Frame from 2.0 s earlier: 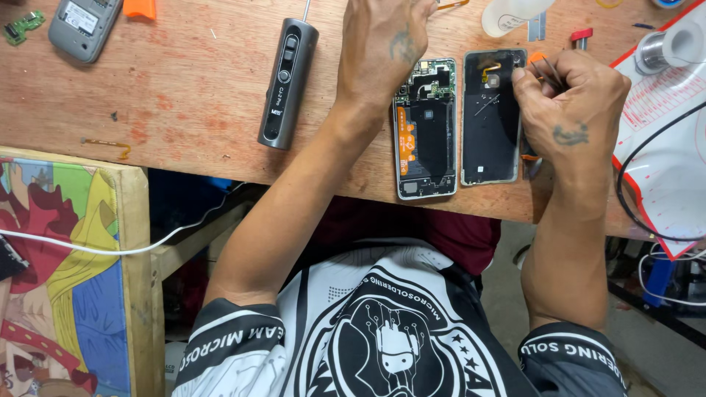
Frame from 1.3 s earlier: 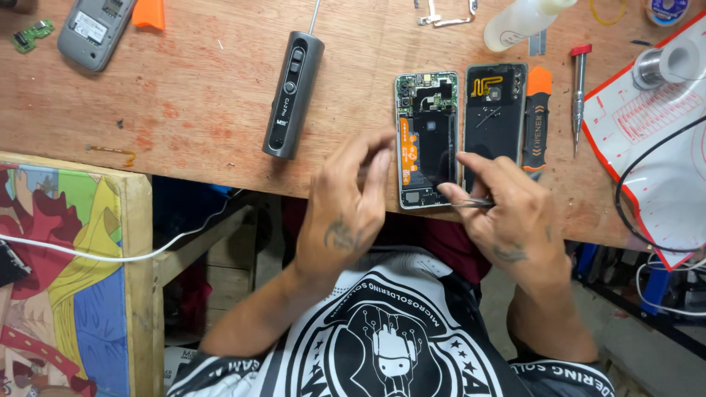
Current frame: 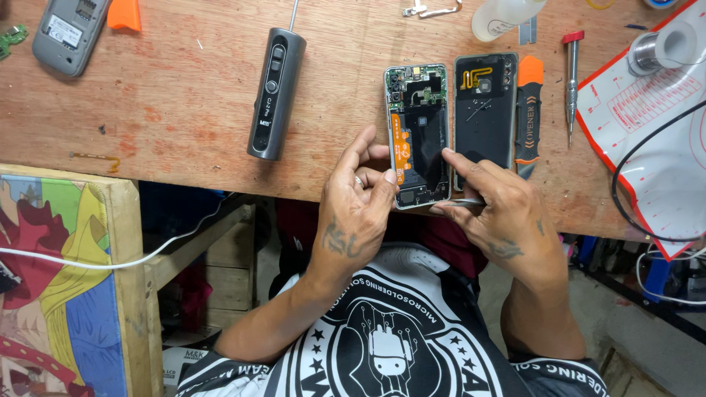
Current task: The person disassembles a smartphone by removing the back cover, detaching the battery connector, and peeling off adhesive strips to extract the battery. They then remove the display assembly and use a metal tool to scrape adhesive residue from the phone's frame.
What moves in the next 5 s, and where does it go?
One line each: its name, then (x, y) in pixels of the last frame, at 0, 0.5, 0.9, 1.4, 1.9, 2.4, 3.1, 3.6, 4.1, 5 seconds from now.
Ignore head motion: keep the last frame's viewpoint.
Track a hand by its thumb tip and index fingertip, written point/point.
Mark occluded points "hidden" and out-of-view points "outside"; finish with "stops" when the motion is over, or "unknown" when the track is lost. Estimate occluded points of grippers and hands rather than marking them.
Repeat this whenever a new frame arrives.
opened smartphone body: (418, 137) (420, 136) (417, 139) (419, 139) (404, 134) (402, 130) (389, 117) (394, 120) (402, 124) (415, 126)
metal tweezers: (466, 203) (467, 206) (481, 210) hidden hidden hidden (485, 172) (454, 173) (445, 177) (458, 185)
black graphite film sheet: (426, 142) (429, 142) (424, 145) (423, 150) (410, 144) (407, 141) (397, 127) (404, 130) (408, 133) (416, 136)
left hand: (394, 174)/(373, 131) (413, 155)/(394, 126) (401, 158)/(391, 129) (397, 164)/(387, 134) (389, 187)/(378, 113) (396, 180)/(375, 101) (398, 169)/(366, 98) (401, 172)/(368, 99) (401, 175)/(374, 101) (403, 175)/(385, 103)
right hand: (435, 210)/(445, 149) (435, 212)/(447, 151) (434, 213)/(453, 153) (451, 174)/(457, 129) (439, 185)/(438, 122) (429, 183)/(430, 115) (472, 179)/(468, 143) (466, 177)/(459, 174) (454, 188)/(438, 176) (444, 192)/(437, 180)

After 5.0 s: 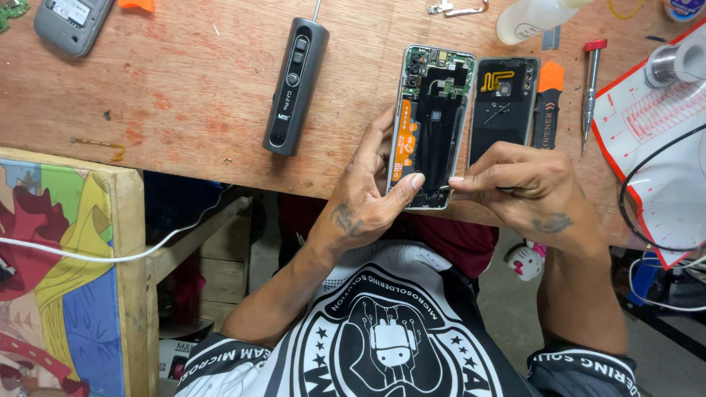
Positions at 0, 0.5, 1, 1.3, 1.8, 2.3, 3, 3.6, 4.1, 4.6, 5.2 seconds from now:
opened smartphone body: (431, 128) (434, 129) (433, 131) (434, 133) (434, 141) (439, 142) (439, 138) (432, 139) (433, 145) (425, 141) (426, 146)
metal tweezers: (474, 190) (473, 191) (464, 177) (509, 170) (589, 102) (602, 88) (609, 90) (589, 113) (581, 90) (493, 212) (516, 159)
black graphite film sheet: (435, 138) (437, 139) (439, 132) (442, 124) (487, 79) (496, 67) (500, 66) (478, 81) (478, 71) (433, 148) (434, 153)
left hand: (420, 177)/(405, 103) (420, 179)/(406, 105) (419, 182)/(409, 109) (414, 182)/(408, 110) (404, 185)/(411, 119) (405, 186)/(413, 125) (408, 185)/(413, 122) (403, 167)/(413, 126) (404, 170)/(417, 135) (405, 168)/(407, 133) (409, 173)/(411, 137)
right hand: (459, 196)/(453, 183) (459, 200)/(451, 183) (449, 187)/(450, 153) (457, 161)/(457, 147) (512, 64)/(523, 62) (527, 49)/(536, 61) (530, 51)/(535, 56) (507, 77)/(521, 67) (504, 53)/(514, 46) (453, 204)/(432, 178) (465, 154)/(465, 119)

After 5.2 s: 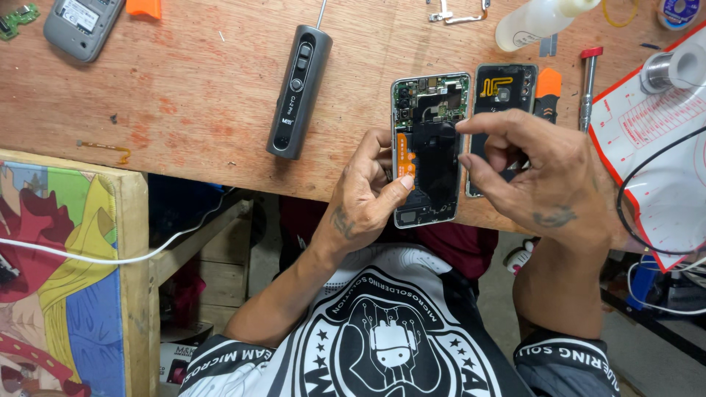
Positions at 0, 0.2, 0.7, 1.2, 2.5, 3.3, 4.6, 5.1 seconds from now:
opened smartphone body: (428, 150) (428, 150) (430, 159) (431, 162) (429, 166) (429, 166) (433, 163) (425, 158)
metal tweezers: (516, 163) (518, 161) (521, 156) (524, 151) (509, 129) (508, 128) (524, 117) (509, 143)
black graphite film sheet: (436, 158) (435, 158) (437, 168) (447, 180) (473, 82) (475, 77) (459, 66) (450, 66)
left hand: (411, 177)/(413, 141) (412, 180)/(411, 145) (408, 191)/(410, 153) (412, 194)/(417, 149) (412, 191)/(420, 148) (415, 191)/(423, 152) (425, 175)/(435, 132) (434, 109)/(443, 129)
right hand: (466, 158)/(467, 125) (460, 171)/(463, 121) (480, 147)/(493, 106) (458, 150)/(483, 108) (448, 116)/(468, 137) (451, 113)/(462, 129) (451, 109)/(486, 89) (487, 99)/(498, 89)

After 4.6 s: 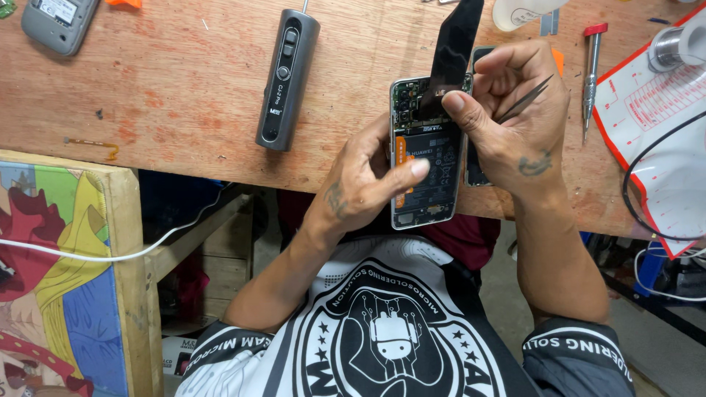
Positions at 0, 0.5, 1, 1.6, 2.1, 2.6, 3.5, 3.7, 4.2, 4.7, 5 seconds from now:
metal tweezers: (523, 101) (507, 130) (491, 157) (561, 153) (556, 149) (543, 133) (530, 128) (540, 146) (549, 120) (559, 93) (571, 86)
black graphite film sheet: (453, 50) (443, 50) (438, 47) (431, 46) (438, 51) (441, 55) (449, 56) (434, 52) (442, 52) (449, 57) (450, 58)
left hand: (420, 165)/(430, 120) (427, 96)/(439, 117) (423, 93)/(435, 121) (419, 92)/(427, 130) (424, 101)/(433, 125) (423, 103)/(423, 144) (429, 107)/(426, 146) (424, 98)/(427, 136) (430, 97)/(425, 145) (433, 102)/(424, 139) (434, 103)/(428, 141)
right hand: (447, 95)/(482, 74) (483, 83)/(495, 73) (442, 128)/(444, 115) (573, 115)/(507, 159) (587, 103)/(517, 154) (581, 63)/(524, 120) (560, 63)/(509, 118) (589, 82)/(523, 136) (506, 144)/(474, 171) (537, 82)/(495, 134) (552, 67)/(500, 115)

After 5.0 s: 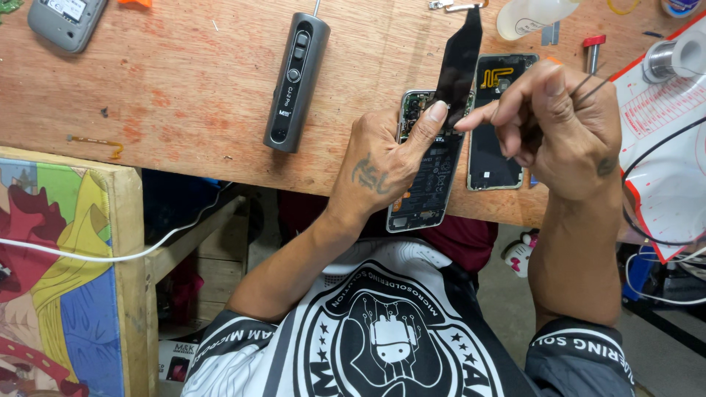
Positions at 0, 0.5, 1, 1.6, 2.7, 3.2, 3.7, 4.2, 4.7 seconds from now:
opened smartphone body: (426, 160) (425, 157) (426, 156) (427, 157) (423, 159) (423, 160) (423, 153) (421, 139) (442, 125)
metal tweezers: (579, 94) (522, 125) (518, 120) (540, 108) (534, 83) (532, 81) (535, 105) (539, 129) (543, 152)
black graphite film sheet: (460, 64) (451, 57) (454, 58) (456, 60) (470, 63) (475, 59) (447, 55) (434, 40) (466, 32)
left hand: (443, 108)/(435, 144) (426, 96)/(421, 144) (418, 98)/(419, 146) (435, 106)/(438, 140) (440, 138)/(434, 141) (438, 137)/(433, 143) (405, 108)/(428, 129) (400, 104)/(429, 122) (422, 135)/(443, 108)
right hand: (562, 76)/(508, 121) (455, 129)/(468, 121) (444, 127)/(460, 125) (468, 104)/(480, 84) (464, 72)/(470, 89) (470, 71)/(473, 90) (510, 70)/(500, 68) (440, 164)/(453, 145) (474, 151)/(478, 124)

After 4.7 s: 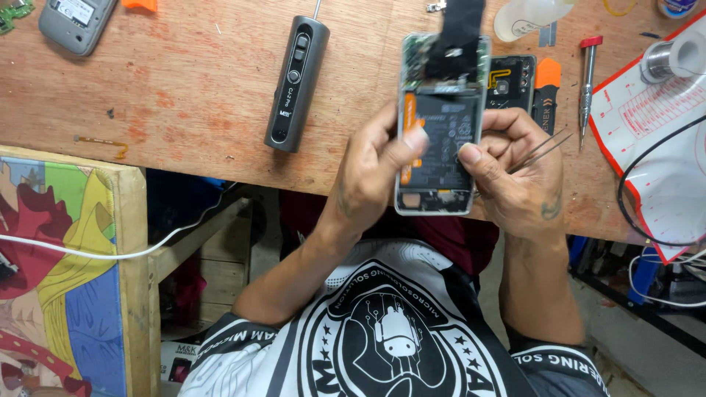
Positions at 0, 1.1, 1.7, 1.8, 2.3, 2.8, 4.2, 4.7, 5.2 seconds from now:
opened smartphone body: (439, 125) (409, 132) (400, 128) (400, 126) (405, 128) (402, 127) (408, 128) (400, 126) (399, 123)
metal tweezers: (538, 151) (531, 176) (608, 77) (603, 83) (582, 96) stops
black graphite film sheet: (460, 33) (454, 209) (425, 206) (426, 206) (429, 209) (440, 207) (427, 208) (432, 198) (429, 199)
left hand: (418, 135)/(439, 108) (412, 143)/(437, 122) (401, 120)/(432, 110) (402, 119)/(431, 106) (404, 137)/(422, 124) (407, 141)/(416, 122) (422, 150)/(422, 126) (416, 143)/(422, 126) (421, 140)/(430, 130)
right hand: (471, 150)/(475, 124) (483, 178)/(492, 153) (607, 88)/(618, 76) (605, 91)/(616, 79) (437, 141)/(457, 114) (439, 130)/(446, 120) (446, 132)/(479, 97) (431, 154)/(444, 120) (433, 128)/(443, 125)

